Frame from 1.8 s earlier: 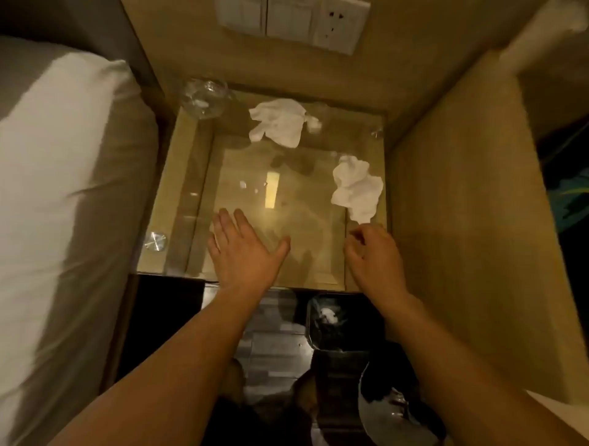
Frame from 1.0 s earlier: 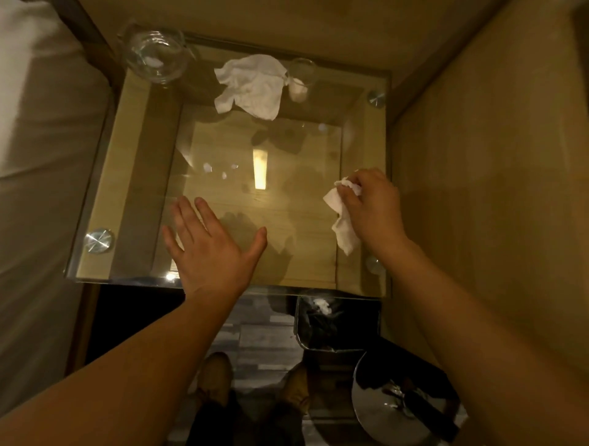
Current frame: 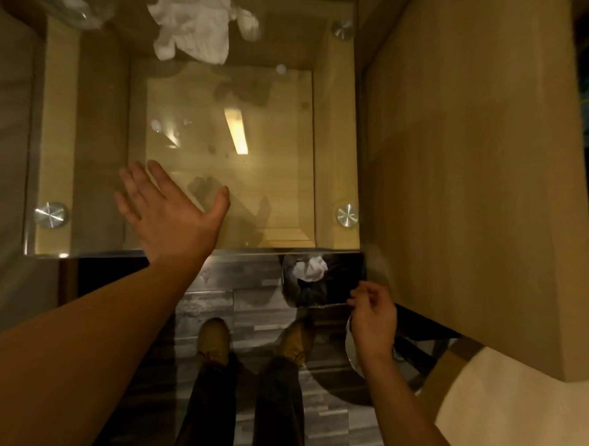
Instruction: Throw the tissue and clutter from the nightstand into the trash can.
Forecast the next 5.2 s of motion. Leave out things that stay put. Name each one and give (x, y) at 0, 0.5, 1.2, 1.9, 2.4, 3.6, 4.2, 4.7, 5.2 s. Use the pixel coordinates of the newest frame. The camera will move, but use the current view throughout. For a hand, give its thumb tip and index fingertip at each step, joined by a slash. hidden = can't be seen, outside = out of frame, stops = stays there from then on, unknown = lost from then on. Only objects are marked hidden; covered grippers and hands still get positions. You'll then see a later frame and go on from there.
small clear plastic cup with a white wad: (248, 20) (248, 20) (266, 3) (336, 286) hidden hidden hidden hidden hidden
crumpled white tissue: (193, 29) (193, 29) (193, 29) (193, 29) (193, 29) (260, 89) (336, 271) (319, 270) (319, 270)
left hand: (220, 183)/(143, 160) (220, 183)/(143, 158) (217, 178)/(140, 153) (218, 176)/(140, 155) (220, 181)/(141, 159) (217, 179)/(138, 155) (217, 179)/(142, 157) (218, 185)/(144, 160) (72, 125)/(28, 112)
right hand: (358, 287)/(355, 283) (251, 53)/(284, 25) (247, 5)/outside (322, 296)/(345, 280) (314, 232)/(334, 208) (248, 94)/(262, 99) (335, 283)/(345, 298) (347, 283)/(347, 284) (290, 103)/(290, 117)

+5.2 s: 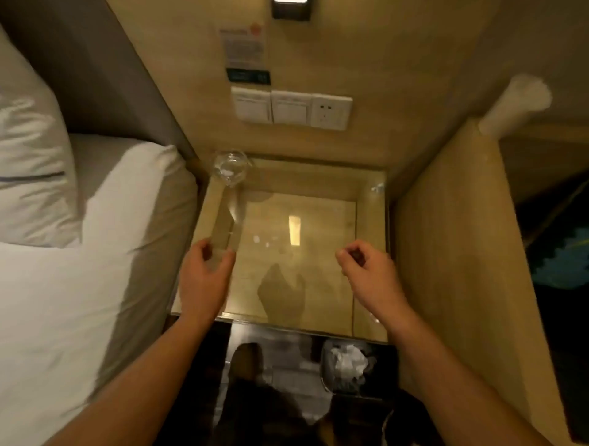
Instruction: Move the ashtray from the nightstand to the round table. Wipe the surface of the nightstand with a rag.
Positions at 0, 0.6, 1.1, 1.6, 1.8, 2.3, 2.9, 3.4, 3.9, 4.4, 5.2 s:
round glass ashtray: (232, 166) (232, 166) (227, 165) (265, 191) (322, 246) outside outside outside outside outside outside
left hand: (229, 250)/(208, 239) (200, 165)/(195, 172) (208, 164)/(204, 170) (244, 187)/(243, 182) (303, 242)/(298, 231) outside outside outside outside outside outside
right hand: (337, 250)/(337, 257) (241, 163)/(243, 167) (239, 164)/(238, 164) (279, 192)/(281, 189) (341, 256)/(343, 248) outside outside outside outside outside outside

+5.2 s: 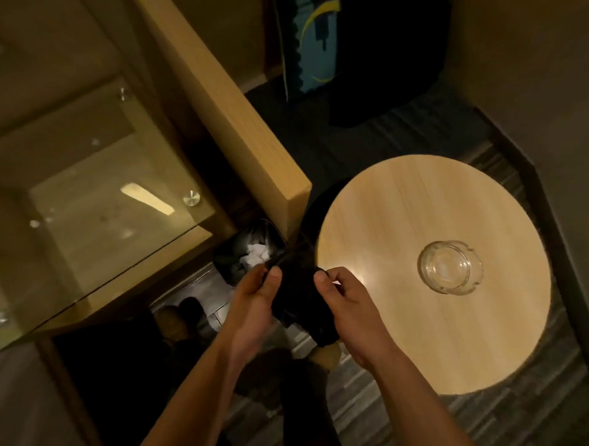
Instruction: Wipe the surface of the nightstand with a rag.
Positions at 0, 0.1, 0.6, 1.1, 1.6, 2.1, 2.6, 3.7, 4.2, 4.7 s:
black rag: (300, 296) (272, 288) (94, 250) outside outside outside outside outside (2, 239) (21, 272)
left hand: (276, 268)/(291, 270) (239, 263)/(254, 267) (21, 241)/(36, 237) outside outside outside outside outside outside (5, 296)/(9, 259)
right hand: (316, 269)/(317, 289) (277, 262)/(279, 275) (72, 246)/(67, 223) outside outside (22, 200)/(17, 165) (28, 201)/(21, 163) (47, 242)/(48, 189) (46, 245)/(46, 191) (45, 244)/(43, 189)

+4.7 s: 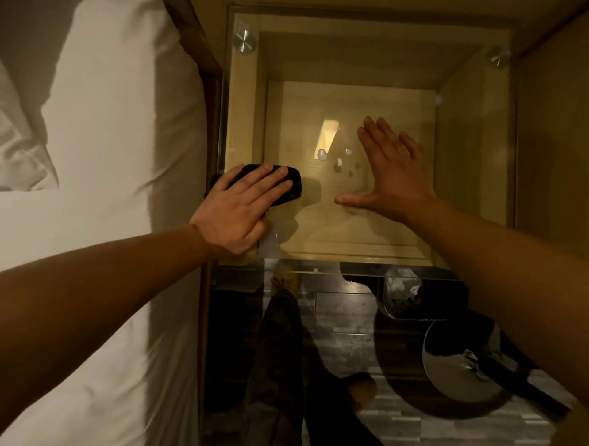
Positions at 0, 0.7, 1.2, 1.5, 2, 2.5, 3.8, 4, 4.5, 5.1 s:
black rag: (262, 185) (262, 237) (301, 275) (344, 255) (355, 100) (316, 22) (312, 86) (314, 103) (317, 145) (315, 202)
left hand: (263, 219)/(284, 179) (275, 270)/(283, 228) (297, 281)/(304, 255) (334, 244)/(337, 217) (281, 149)/(266, 115) (278, 148)/(267, 110) (277, 146)/(266, 107) stops
right hand: (334, 195)/(364, 126) (335, 196)/(364, 129) (353, 190)/(368, 161) (357, 237)/(334, 234) (356, 82)/(353, 72) (315, 46)/(317, 24) (323, 107)/(301, 86) (326, 124)/(303, 101) (329, 166)/(307, 143) (328, 224)/(307, 201)

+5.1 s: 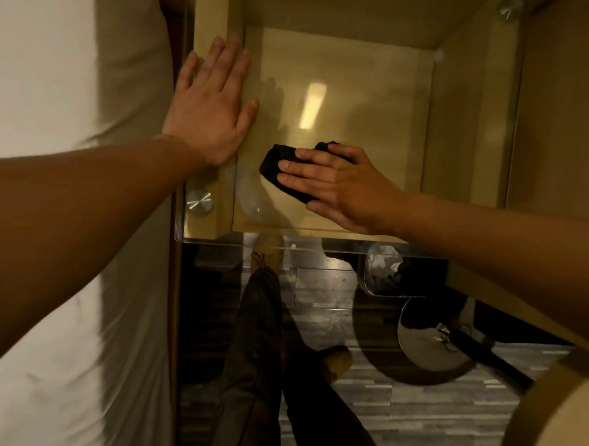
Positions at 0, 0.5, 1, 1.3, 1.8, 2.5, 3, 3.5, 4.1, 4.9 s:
black rag: (296, 170) (293, 228) (325, 297) (418, 131) outside outside (375, 86) (370, 166) (363, 231) (503, 108)
left hand: (255, 97)/(242, 47) (257, 102)/(244, 50) (261, 107)/(249, 52) (334, 105)/(326, 51) (332, 104)/(323, 54) (330, 101)/(322, 50) (332, 100)/(322, 52) (332, 103)/(323, 54) (333, 103)/(325, 51) (388, 112)/(384, 70)
right hand: (309, 196)/(286, 168) (311, 242)/(283, 232) (339, 283)/(310, 274) (439, 122)/(420, 90) outside (385, 18)/outside (381, 117)/(357, 90) (377, 194)/(357, 166) (367, 257)/(349, 231) (514, 98)/(511, 61)

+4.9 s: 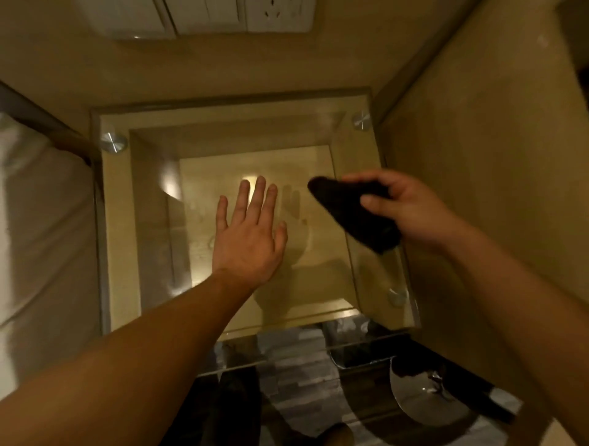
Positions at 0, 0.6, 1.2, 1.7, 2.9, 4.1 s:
black rag: (355, 212) (302, 101) (304, 131) (321, 207) (354, 367) (348, 92)
left hand: (280, 220)/(270, 186) (279, 216)/(268, 182) (277, 214)/(267, 180) (278, 215)/(266, 180) (282, 221)/(268, 184) (328, 226)/(315, 190)
right hand: (362, 202)/(346, 180) (307, 122)/(287, 101) (313, 148)/(293, 130) (333, 226)/(309, 209) (380, 369)/(347, 354) (351, 103)/(334, 87)

